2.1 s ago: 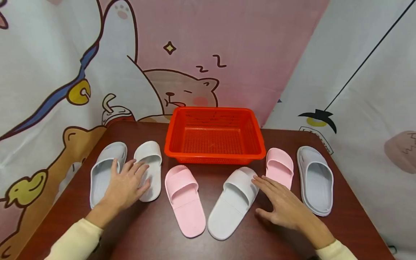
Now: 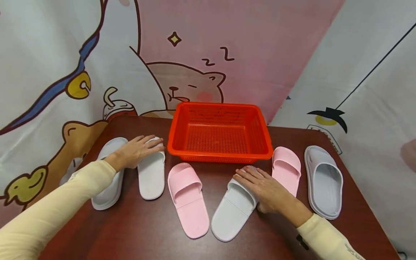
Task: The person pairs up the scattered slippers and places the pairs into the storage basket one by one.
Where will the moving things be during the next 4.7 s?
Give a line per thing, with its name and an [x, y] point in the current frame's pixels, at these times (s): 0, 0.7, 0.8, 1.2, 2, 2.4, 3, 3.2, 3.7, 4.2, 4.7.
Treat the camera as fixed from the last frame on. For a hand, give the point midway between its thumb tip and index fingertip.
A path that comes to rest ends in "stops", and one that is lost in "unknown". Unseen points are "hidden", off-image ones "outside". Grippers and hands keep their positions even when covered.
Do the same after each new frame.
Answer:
white slide slipper: [151, 168] [151, 168] [151, 168] [148, 166] [150, 173] [154, 179] [167, 184] [173, 186] [186, 186] [188, 189] [192, 191]
white slide slipper: [236, 204] [236, 204] [236, 204] [241, 198] [238, 191] [240, 194] [239, 191] [238, 191] [234, 188] [230, 191] [227, 194]
left hand: [155, 155] [154, 156] [153, 156] [150, 153] [151, 162] [151, 169] [157, 178] [161, 181] [171, 183] [177, 187] [184, 189]

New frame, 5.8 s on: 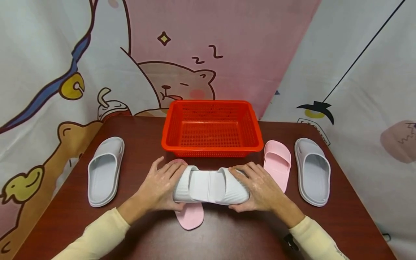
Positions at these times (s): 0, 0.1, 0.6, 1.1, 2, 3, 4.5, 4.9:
white slide slipper: [196, 186] [197, 186] [202, 189] [203, 191] [204, 193] [201, 190] [204, 190] [201, 188]
left hand: [191, 185] [192, 185] [199, 189] [203, 192] [206, 194] [201, 192] [202, 193] [199, 190]
right hand: [234, 188] [233, 188] [231, 189] [228, 190] [222, 192] [225, 184] unknown

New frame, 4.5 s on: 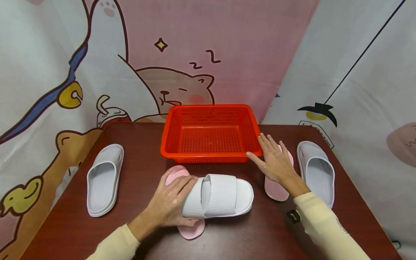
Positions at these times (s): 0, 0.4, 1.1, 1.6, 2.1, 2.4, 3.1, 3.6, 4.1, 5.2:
white slide slipper: [203, 198] [201, 195] [199, 178] [199, 161] [200, 150] [201, 143] [202, 135] [203, 132] [207, 134] [208, 142]
white slide slipper: [217, 196] [214, 192] [213, 174] [212, 158] [213, 147] [213, 140] [213, 131] [214, 128] [217, 130] [217, 139]
left hand: [202, 201] [199, 197] [197, 180] [196, 163] [197, 152] [198, 145] [200, 137] [202, 134] [207, 135] [208, 140]

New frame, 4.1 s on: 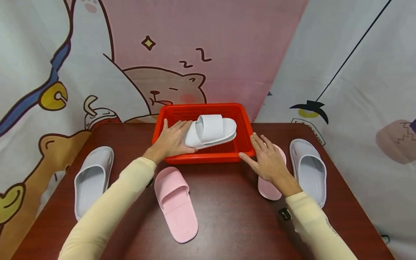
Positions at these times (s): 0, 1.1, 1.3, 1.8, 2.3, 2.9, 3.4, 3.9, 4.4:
white slide slipper: [209, 130] [210, 139] [209, 138] [209, 135] [210, 130] stops
left hand: [199, 135] [201, 140] [201, 142] [200, 139] [201, 133] [200, 131] [197, 136] [193, 151] [176, 180]

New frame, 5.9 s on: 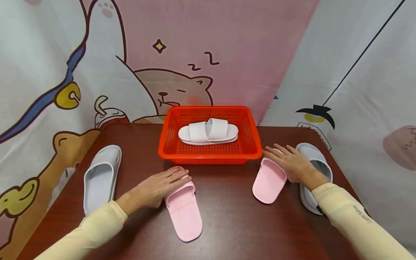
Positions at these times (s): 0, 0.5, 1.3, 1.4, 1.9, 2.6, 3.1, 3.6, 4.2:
pink slide slipper: [182, 204] [183, 204] [184, 202] [184, 201] [187, 197] [190, 195] [194, 192] [196, 190] [199, 190]
pink slide slipper: [271, 178] [269, 178] [267, 177] [266, 178] [264, 179] [260, 183] [254, 182] [252, 182] [246, 186]
left hand: [180, 186] [181, 188] [180, 186] [180, 187] [180, 190] [182, 191] [186, 192] [189, 191] [193, 191]
right hand: [281, 162] [279, 167] [280, 170] [281, 171] [278, 176] [274, 179] [268, 181] [267, 180] [260, 185]

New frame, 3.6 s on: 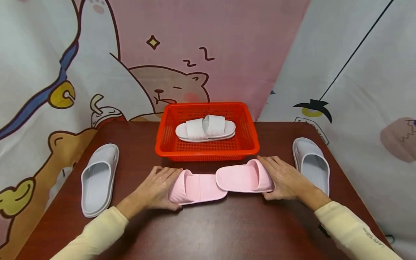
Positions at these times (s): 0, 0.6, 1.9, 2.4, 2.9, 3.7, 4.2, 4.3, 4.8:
pink slide slipper: [194, 187] [197, 187] [203, 190] [206, 193] [208, 195] [208, 197] [206, 197] [205, 196] [204, 193]
pink slide slipper: [248, 178] [242, 182] [225, 187] [222, 190] [221, 191] [219, 193] [217, 193] [216, 193] [217, 188]
left hand: [186, 188] [190, 188] [200, 191] [204, 193] [208, 196] [209, 198] [207, 198] [205, 196] [202, 194]
right hand: [264, 176] [257, 181] [238, 186] [234, 189] [232, 191] [228, 193] [222, 193] [222, 191] [226, 180]

